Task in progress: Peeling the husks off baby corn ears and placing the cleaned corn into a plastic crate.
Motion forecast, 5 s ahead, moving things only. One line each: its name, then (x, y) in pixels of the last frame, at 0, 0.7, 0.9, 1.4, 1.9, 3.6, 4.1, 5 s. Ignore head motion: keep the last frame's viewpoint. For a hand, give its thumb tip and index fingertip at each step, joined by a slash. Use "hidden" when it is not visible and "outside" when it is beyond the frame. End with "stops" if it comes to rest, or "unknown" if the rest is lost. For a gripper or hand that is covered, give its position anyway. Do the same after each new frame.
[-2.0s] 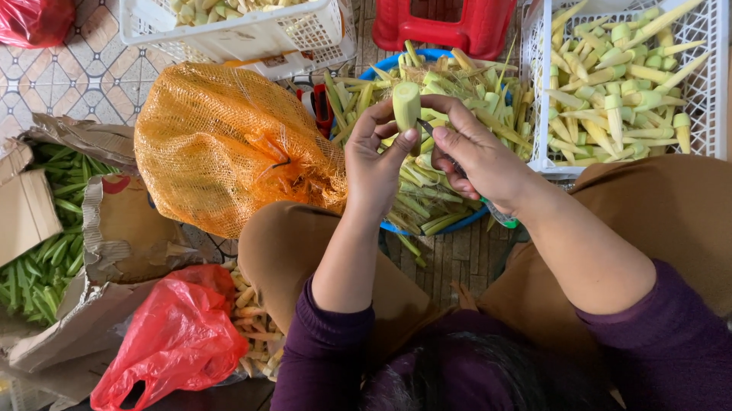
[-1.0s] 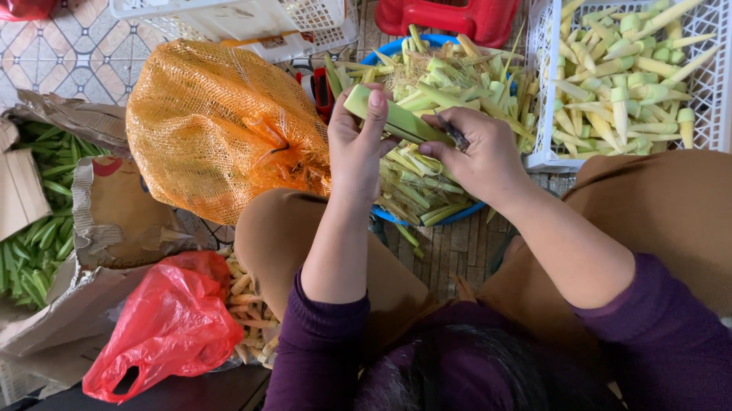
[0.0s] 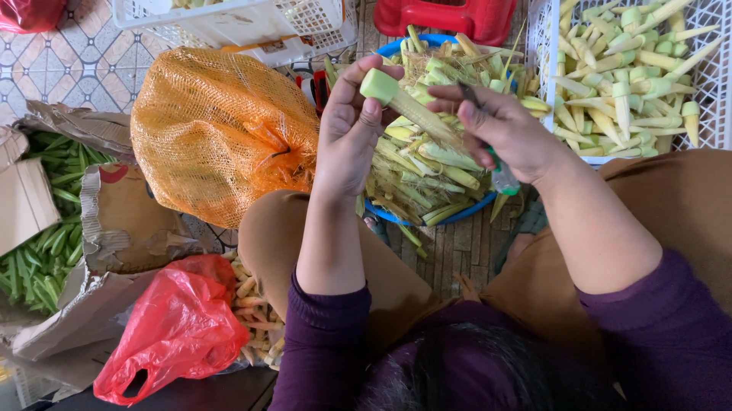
green-handled knife: (489, 148) (517, 88) (512, 143) (511, 93) (500, 107) hidden hidden hidden
baby corn ear: (412, 110) (424, 124) (423, 111) (433, 123) (415, 106) hidden hidden hidden
slender baby corn ear: hidden hidden hidden hidden hidden hidden (373, 120) (403, 122)
left hand: (374, 98)/(377, 61) (402, 111)/(409, 78) (382, 103)/(387, 64) (395, 104)/(404, 69) (379, 89)/(379, 75) (390, 119)/(383, 125) (369, 108)/(356, 103) (406, 112)/(422, 128)
right hand: (459, 108)/(431, 94) (486, 95)/(491, 67) (474, 92)/(452, 82) (476, 102)/(467, 92) (467, 105)/(472, 117) unknown

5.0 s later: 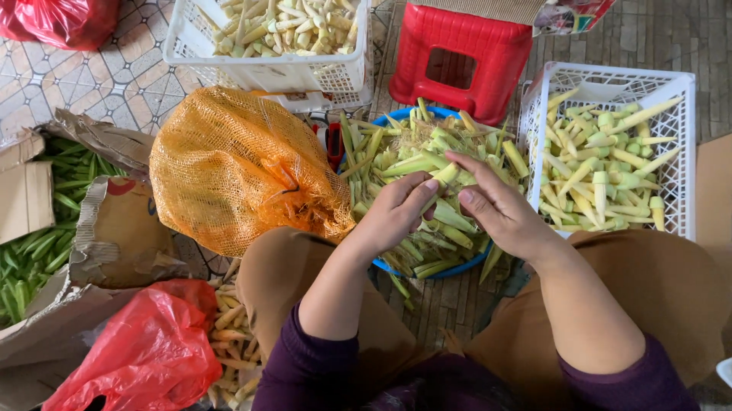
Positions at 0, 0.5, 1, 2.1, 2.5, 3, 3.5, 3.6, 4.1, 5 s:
green-handled knife: hidden hidden (445, 191) hidden hidden (443, 188) (453, 176) (452, 176) (461, 178) (461, 181)
slender baby corn ear: (429, 188) (427, 191) (432, 199) (417, 199) (422, 199) (433, 190) (437, 181) (436, 182) stops
left hand: (433, 181)/(444, 196) (432, 184)/(436, 196) (436, 193)/(446, 204) (423, 180)/(445, 177) (424, 186)/(447, 194) (437, 190)/(443, 168) (438, 181)/(444, 173) stops
right hand: (469, 189)/(450, 152) (458, 184)/(443, 164) (454, 192)/(443, 179) (454, 186)/(440, 143) (455, 190)/(442, 157) (451, 188)/(448, 160) (461, 180)/(458, 151) (462, 181)/(459, 150) (468, 180)/(458, 140) (469, 189)/(472, 157)

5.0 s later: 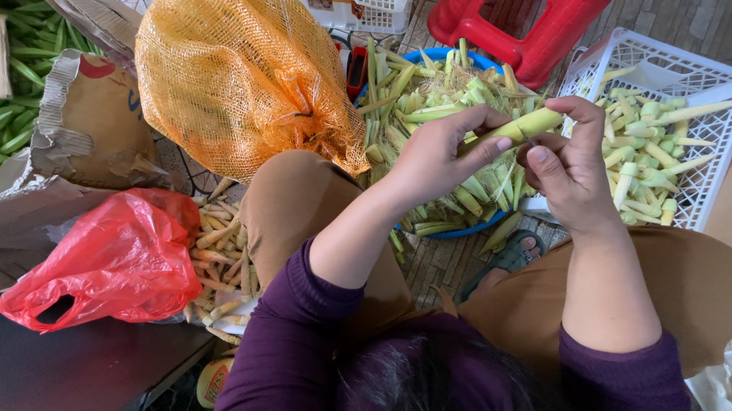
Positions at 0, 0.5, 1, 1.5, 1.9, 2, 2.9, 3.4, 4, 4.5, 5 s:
green-handled knife: (526, 139) (532, 140) (527, 191) (530, 186) (512, 194) (511, 192) (504, 169) (487, 146) (499, 115) (461, 132) (483, 131)
slender baby corn ear: (492, 139) (496, 136) (483, 112) (503, 108) (481, 105) (473, 94) (464, 111) (454, 101) (432, 118) (428, 125) (424, 117)
left hand: (507, 142)/(509, 131) (511, 145)/(505, 123) (479, 106)/(488, 85) (496, 114)/(502, 88) (479, 104)/(478, 97) (463, 93)/(463, 83) (450, 73)/(460, 54) (435, 68)/(447, 47) (414, 89)/(424, 69) (423, 98)/(432, 86) (397, 75)/(411, 51)
right hand: (534, 151)/(549, 113) (535, 148)/(552, 95) (525, 140)/(509, 108) (530, 133)/(512, 104) (500, 135)/(487, 107) (493, 140)/(481, 115) (486, 137)/(479, 153) (462, 142)/(461, 134) (481, 115)/(497, 88) (445, 120)/(443, 135) (456, 120)/(443, 109)

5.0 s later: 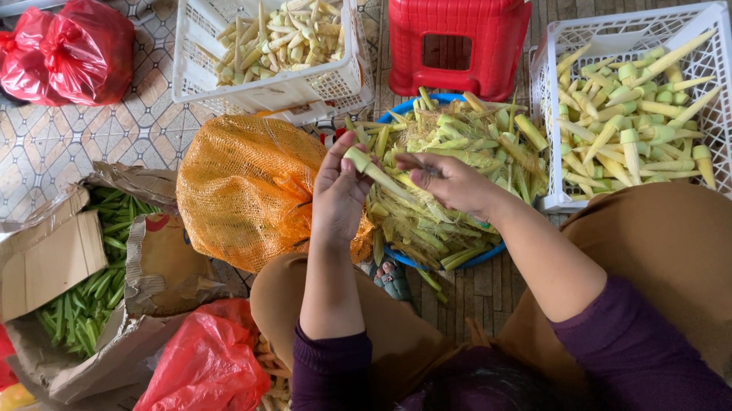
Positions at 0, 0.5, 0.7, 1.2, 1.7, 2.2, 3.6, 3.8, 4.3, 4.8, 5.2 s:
green-handled knife: (435, 172) (431, 192) (464, 181) (549, 151) (635, 147) (499, 152) hidden (437, 179) (457, 199) (474, 216) (454, 181)
slender baby corn ear: (383, 179) (396, 192) (396, 182) (518, 147) hidden hidden hidden hidden hidden hidden hidden
thick baby corn ear: hidden hidden hidden (438, 159) (454, 159) (423, 106) (424, 181) (423, 182) (424, 182) (385, 194) (398, 191)
left hand: (347, 159)/(353, 136) (377, 167)/(389, 150) (374, 166)/(384, 149) (400, 145)/(397, 137) (412, 168)/(417, 152) (421, 129)/(406, 111) (434, 191)/(425, 174) (431, 198)/(425, 185) (428, 191)/(423, 177) (388, 183)/(392, 167) (382, 168)/(401, 155)
right hand: (405, 174)/(397, 166) (414, 203)/(413, 211) (426, 179)/(430, 134) (530, 164)/(534, 135) (590, 149)/(595, 122) (502, 154)/(506, 109) (447, 177)/(435, 157) (446, 182)/(436, 161) (440, 178)/(434, 159) (440, 155)/(437, 146) (419, 155)/(420, 143)

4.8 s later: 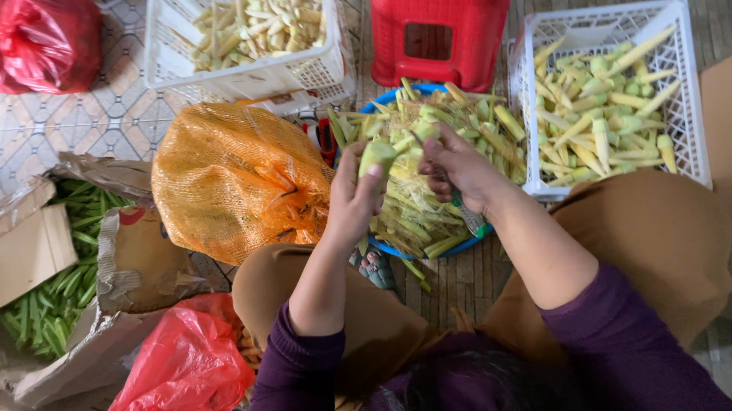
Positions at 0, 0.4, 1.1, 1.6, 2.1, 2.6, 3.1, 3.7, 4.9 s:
green-handled knife: (460, 200) (440, 165) (435, 161) (467, 125) (448, 135) (428, 145) (408, 156) hidden (421, 146)
thick baby corn ear: (373, 177) (385, 175) (404, 167) (375, 177) (377, 172) (378, 172) (395, 159) (404, 151) (409, 149)
left hand: (376, 166)/(380, 151) (369, 152)/(387, 141) (402, 144)/(393, 137) (384, 149)/(384, 148) (380, 158)/(395, 168) (374, 155)/(399, 171) (389, 158)/(401, 165) (392, 152)/(401, 144) (411, 159)/(406, 139)
right hand: (427, 139)/(423, 131) (406, 139)/(406, 129) (415, 153)/(417, 164) (448, 120)/(453, 122) (405, 158)/(393, 121) (421, 158)/(403, 126) (418, 158)/(407, 129) (415, 154)/(411, 117) (423, 151)/(425, 120)

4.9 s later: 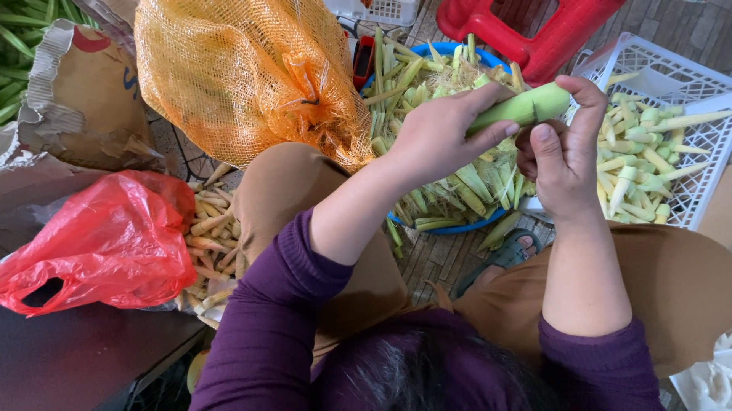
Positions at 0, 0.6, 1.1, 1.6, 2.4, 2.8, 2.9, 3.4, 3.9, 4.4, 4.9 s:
green-handled knife: (535, 118) (537, 125) (530, 123) (540, 175) (528, 179) (513, 163) (510, 159) (494, 142) (479, 127) (457, 135) (472, 152)
thick baby corn ear: (506, 114) (509, 119) (504, 118) (481, 65) (491, 98) (485, 87) (482, 87) (453, 61) (449, 86) (434, 39) (431, 59)
left hand: (514, 127)/(509, 101) (514, 119)/(519, 106) (512, 126)/(506, 98) (492, 87)/(484, 53) (480, 99)/(495, 75) (481, 94)/(485, 66) (476, 91)/(479, 63) (420, 35)/(431, 7) (436, 38)/(436, 44) outside outside
right hand: (539, 125)/(555, 89) (543, 135)/(561, 86) (536, 136)/(551, 90) (542, 121)/(540, 74) (532, 116)/(519, 81) (509, 116)/(501, 83) (504, 116)/(498, 85) (473, 146)/(459, 135) (456, 122)/(458, 121) (443, 136)/(442, 143) (449, 99)/(437, 111)

